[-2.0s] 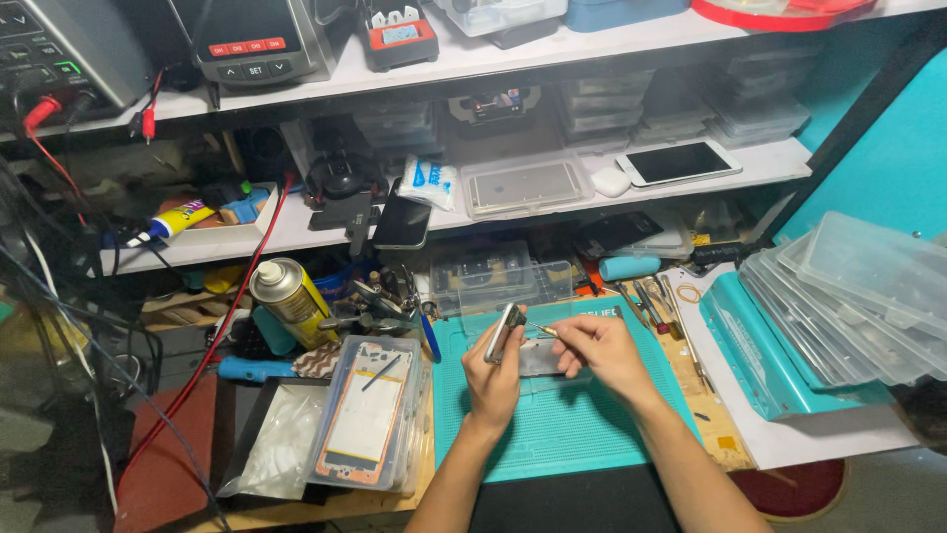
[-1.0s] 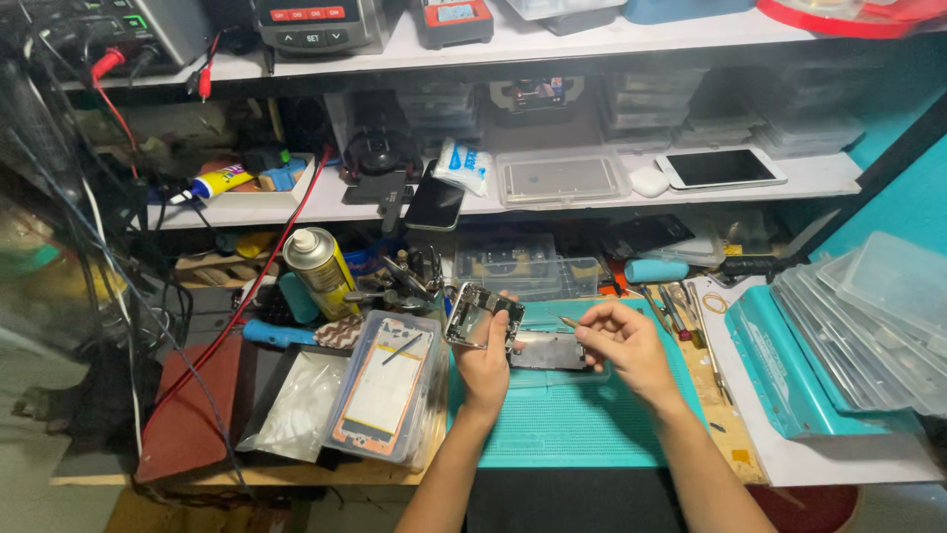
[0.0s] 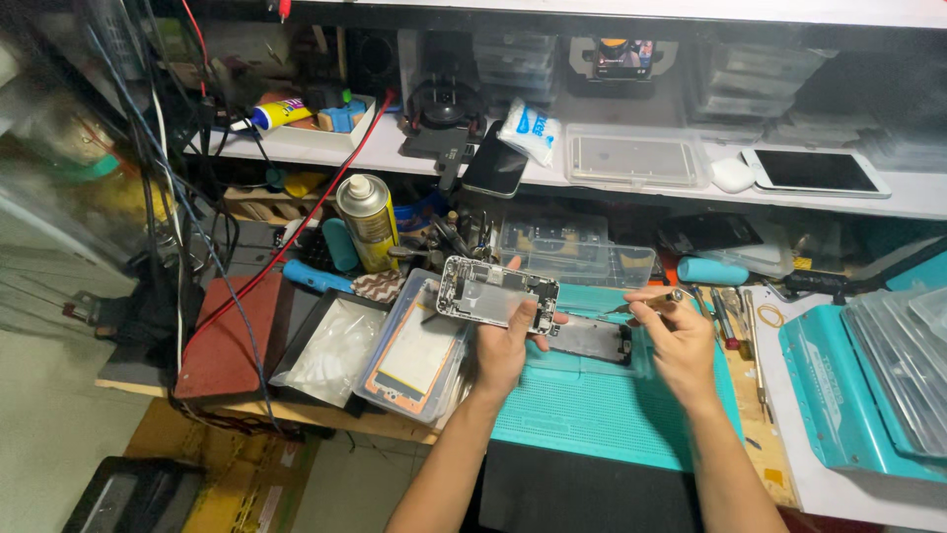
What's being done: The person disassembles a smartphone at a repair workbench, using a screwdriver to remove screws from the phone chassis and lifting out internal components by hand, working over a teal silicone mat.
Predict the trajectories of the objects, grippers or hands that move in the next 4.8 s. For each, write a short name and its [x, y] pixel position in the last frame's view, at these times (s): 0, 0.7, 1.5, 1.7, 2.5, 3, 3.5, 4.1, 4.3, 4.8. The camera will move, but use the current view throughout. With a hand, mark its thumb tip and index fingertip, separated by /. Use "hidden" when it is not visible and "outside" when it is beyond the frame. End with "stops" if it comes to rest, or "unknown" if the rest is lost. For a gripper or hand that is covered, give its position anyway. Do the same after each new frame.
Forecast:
open smartphone chassis: [497, 296] [514, 299] [524, 306] [528, 309] [583, 321] [586, 322] [583, 321] [581, 322] stops
gold precision screwdriver: [651, 301] [649, 314] [623, 327] [622, 328] [633, 325] stops
left hand: [529, 298]/[514, 257] [550, 299]/[570, 302] [560, 304]/[577, 302] [561, 308]/[577, 301] [606, 309]/[613, 289] [608, 312]/[614, 292] [606, 312]/[611, 293] [603, 311]/[610, 292] stops
right hand: [637, 306]/[631, 297] [641, 318]/[639, 305] [617, 328]/[610, 312] [617, 329]/[611, 314] [642, 318]/[628, 324] [641, 322]/[628, 331] [641, 325]/[627, 319] [640, 324]/[625, 323] [638, 328]/[627, 318] [632, 326]/[622, 316]

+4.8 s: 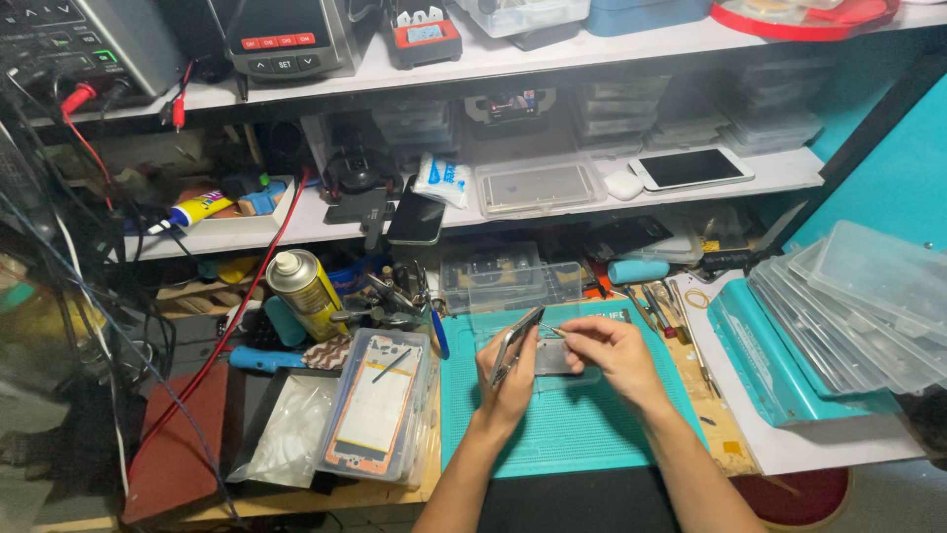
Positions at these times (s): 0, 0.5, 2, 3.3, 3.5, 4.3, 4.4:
open smartphone chassis: [515, 345] [512, 345] [446, 349] [465, 345] stops
gold precision screwdriver: [571, 335] [569, 336] [588, 317] [564, 350] stops
left hand: [534, 329]/[535, 313] [532, 330]/[535, 310] [479, 337]/[500, 331] [494, 333]/[518, 332] stops
right hand: [571, 336]/[561, 329] [572, 335]/[562, 329] [575, 327]/[565, 315] [551, 352]/[545, 339] stops

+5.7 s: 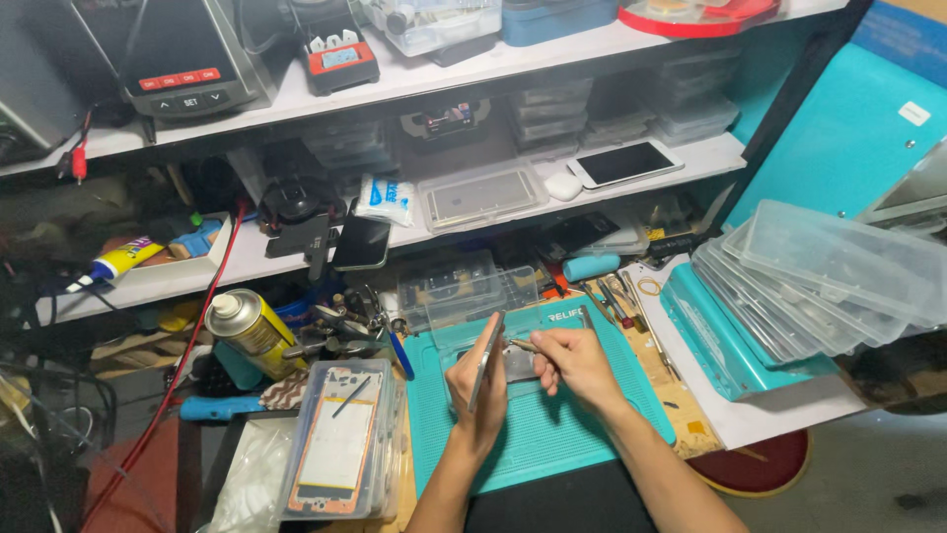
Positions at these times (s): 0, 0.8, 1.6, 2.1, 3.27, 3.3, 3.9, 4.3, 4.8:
open smartphone chassis: [485, 363] [484, 357] [477, 359] [458, 350] [406, 360] [405, 361] [421, 352] [438, 358] [440, 361]
gold precision screwdriver: [530, 348] [533, 346] [529, 347] [543, 351] [534, 317] [532, 318] [535, 335] [529, 348] [527, 351]
left hand: [499, 341]/[495, 313] [499, 340]/[495, 314] [496, 339]/[495, 318] [484, 340]/[499, 334] [434, 342]/[456, 336] [433, 342]/[456, 336] [450, 340]/[473, 334] [466, 345]/[485, 341] [466, 347]/[484, 342]
right hand: [535, 337]/[526, 348] [535, 347]/[526, 343] [531, 348]/[525, 346] [529, 351]/[524, 346] [527, 323]/[528, 325] [524, 323]/[525, 326] [531, 339]/[529, 334] [526, 350]/[515, 339] [522, 353]/[513, 340]

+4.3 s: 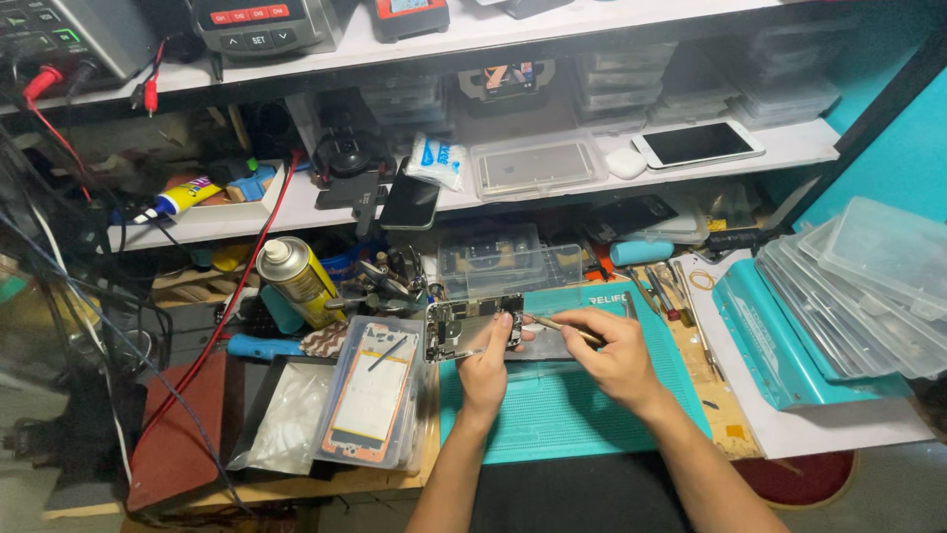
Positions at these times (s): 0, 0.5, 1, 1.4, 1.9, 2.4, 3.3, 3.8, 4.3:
open smartphone chassis: [473, 327] [475, 331] [508, 340] [529, 331] [521, 331] [516, 331] [513, 334] [504, 333] [453, 327]
gold precision screwdriver: [568, 329] [567, 332] [569, 329] [578, 324] [575, 323] [570, 323] [567, 321] [563, 323] [594, 308]
left hand: [503, 318]/[523, 316] [504, 320]/[522, 317] [527, 328]/[535, 320] [544, 318]/[546, 304] [538, 318]/[540, 306] [533, 318]/[535, 302] [529, 319]/[534, 310] [526, 321]/[537, 318] [484, 319]/[504, 314]
right hand: [565, 330]/[555, 318] [561, 333]/[553, 319] [575, 325]/[576, 345] [586, 324]/[576, 322] [577, 327]/[572, 319] [574, 322]/[568, 325] [571, 323]/[562, 317] [572, 325]/[564, 321] [594, 315]/[587, 300]

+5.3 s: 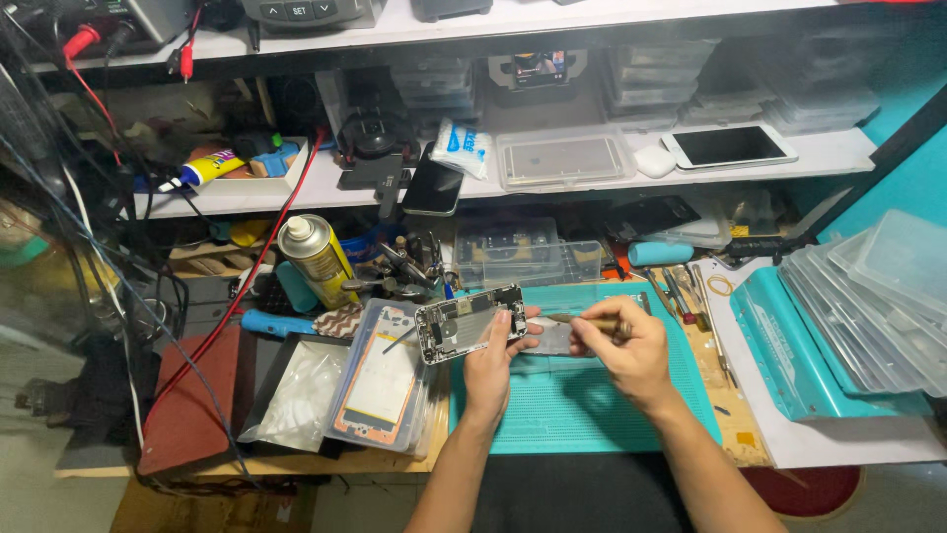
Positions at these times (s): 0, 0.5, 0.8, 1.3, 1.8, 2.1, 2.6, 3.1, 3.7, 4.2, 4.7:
open smartphone chassis: [471, 324] [474, 321] [477, 323] [524, 341] [530, 332] [524, 327] stops
left hand: [501, 315]/[526, 309] [506, 315]/[533, 316] [507, 316]/[535, 319] [540, 325]/[542, 286] [550, 313]/[553, 281] [547, 313]/[548, 284] stops
right hand: [580, 324]/[582, 318] [571, 339]/[560, 325] [571, 339]/[561, 325] [579, 323]/[569, 331] [587, 322]/[581, 323] [586, 323]/[577, 323] [584, 320]/[577, 328] [583, 327]/[574, 315] stops

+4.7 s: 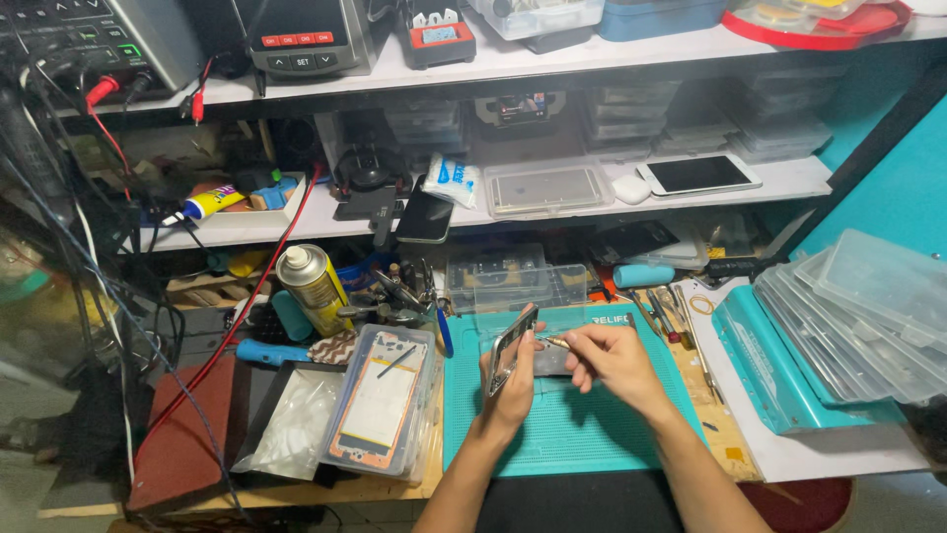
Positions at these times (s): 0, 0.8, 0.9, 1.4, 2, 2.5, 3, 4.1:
open smartphone chassis: [511, 348] [490, 349] [481, 348] [464, 340] [465, 337] [479, 338] [480, 338] [451, 342]
gold precision screwdriver: [564, 343] [577, 347] [572, 339] [601, 308] [573, 319] [578, 324] [580, 322] [568, 323]
left hand: [529, 335]/[530, 307] [514, 342]/[529, 327] [503, 337]/[522, 334] [490, 337]/[507, 328] [492, 336]/[510, 326] [507, 339]/[520, 329] [507, 341]/[523, 330] [483, 340]/[494, 325]
right hand: [570, 340]/[559, 341] [571, 350]/[574, 350] [580, 344]/[582, 340] [595, 307]/[588, 304] [564, 322]/[559, 320] [570, 325]/[563, 318] [574, 323]/[566, 317] [562, 326]/[563, 322]

